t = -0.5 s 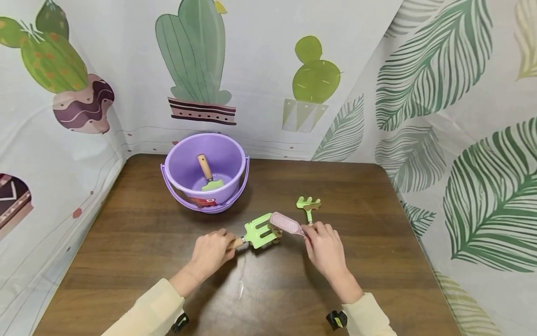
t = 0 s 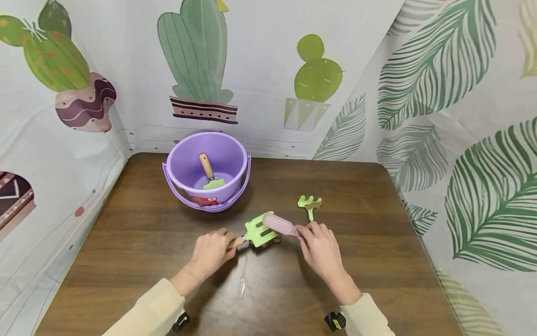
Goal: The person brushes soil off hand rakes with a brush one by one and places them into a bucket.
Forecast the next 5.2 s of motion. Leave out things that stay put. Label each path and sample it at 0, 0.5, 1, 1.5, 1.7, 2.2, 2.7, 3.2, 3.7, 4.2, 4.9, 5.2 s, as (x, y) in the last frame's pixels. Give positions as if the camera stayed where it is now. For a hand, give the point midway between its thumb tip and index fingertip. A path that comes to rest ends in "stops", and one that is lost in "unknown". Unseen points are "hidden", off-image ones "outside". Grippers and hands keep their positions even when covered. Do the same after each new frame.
pink brush: (288, 228) (284, 234) (300, 231) (291, 234) (283, 234) (273, 231) (277, 230) (289, 223) (294, 222) (283, 230) (301, 226) (297, 226)
right hand: (300, 234) (298, 239) (312, 237) (304, 239) (297, 240) (285, 235) (289, 234) (301, 228) (306, 228) (295, 235) (313, 231) (309, 231)

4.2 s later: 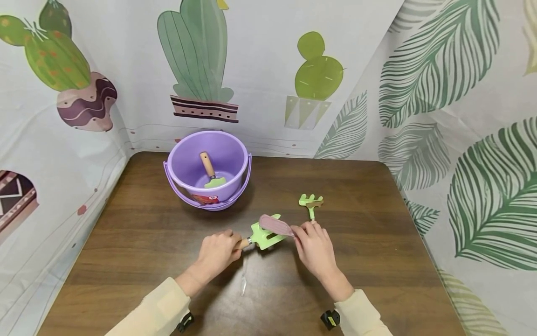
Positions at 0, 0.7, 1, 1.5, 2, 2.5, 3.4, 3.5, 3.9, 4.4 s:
pink brush: (284, 229) (302, 224) (297, 224) (289, 227) (303, 222) (305, 223) (308, 225) stops
right hand: (296, 234) (314, 229) (310, 230) (301, 232) (316, 229) (317, 229) (320, 231) stops

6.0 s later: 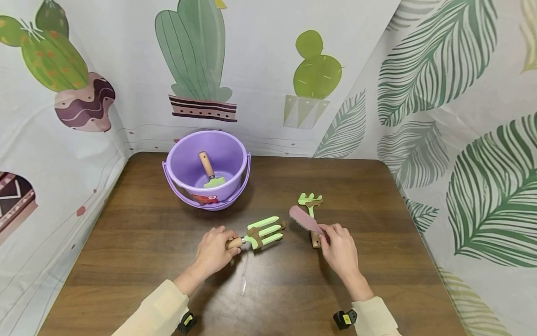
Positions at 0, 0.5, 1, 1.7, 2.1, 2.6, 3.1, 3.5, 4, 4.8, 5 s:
pink brush: (311, 224) (309, 224) (306, 221) (289, 223) (277, 226) (271, 230) (276, 231) (279, 232) (282, 231) (276, 231) (275, 232)
right hand: (323, 232) (321, 232) (318, 228) (301, 230) (289, 231) (283, 234) (287, 234) (291, 235) (294, 236) (289, 236) (287, 236)

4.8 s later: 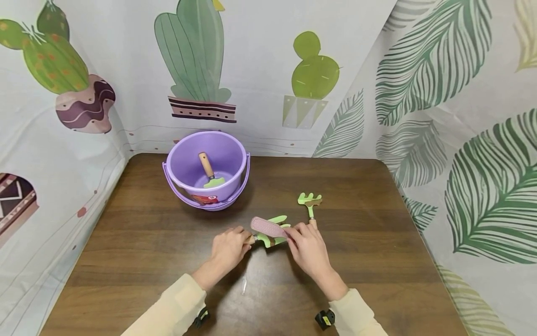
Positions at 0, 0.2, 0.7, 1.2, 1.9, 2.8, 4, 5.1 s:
pink brush: (276, 231) (275, 232) (280, 231) (290, 228) (288, 228) (284, 235) (279, 238) (276, 240)
right hand: (289, 235) (286, 235) (292, 235) (302, 234) (299, 233) (295, 238) (291, 242) (288, 242)

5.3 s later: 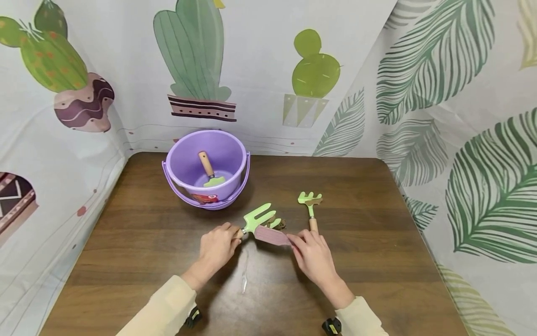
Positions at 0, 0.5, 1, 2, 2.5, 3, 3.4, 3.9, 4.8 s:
green three-pronged hand fork with wooden handle: (248, 229) (245, 228) (242, 230) (249, 230) (246, 218) (241, 207) (239, 198) (233, 184) (214, 163)
pink brush: (279, 238) (292, 236) (302, 231) (284, 229) (291, 224) (307, 219) (312, 220) (309, 221) (309, 223)
left hand: (241, 237) (239, 236) (236, 238) (241, 238) (237, 226) (231, 216) (230, 207) (223, 189) (204, 168)
right hand: (292, 242) (304, 240) (315, 236) (297, 234) (304, 230) (320, 225) (325, 227) (324, 228) (322, 229)

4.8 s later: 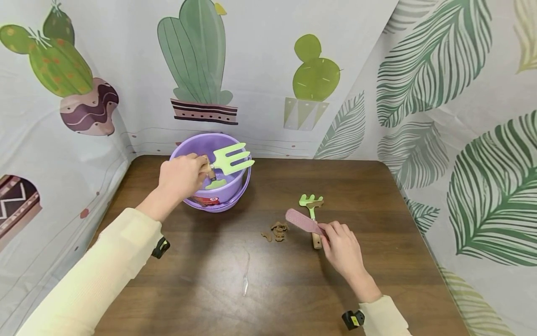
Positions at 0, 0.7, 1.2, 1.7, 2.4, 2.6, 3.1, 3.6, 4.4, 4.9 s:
green three-pronged hand fork with wooden handle: (216, 165) (207, 156) (203, 156) (202, 159) (205, 172) (206, 182) (210, 179) stops
pink brush: (310, 225) (311, 226) (311, 226) (311, 228) (311, 230) (310, 230) (314, 230) (326, 229) (343, 230) (353, 229)
left hand: (206, 170) (197, 159) (195, 158) (195, 160) (196, 171) (197, 172) (198, 168) (216, 169) (252, 182) (272, 203)

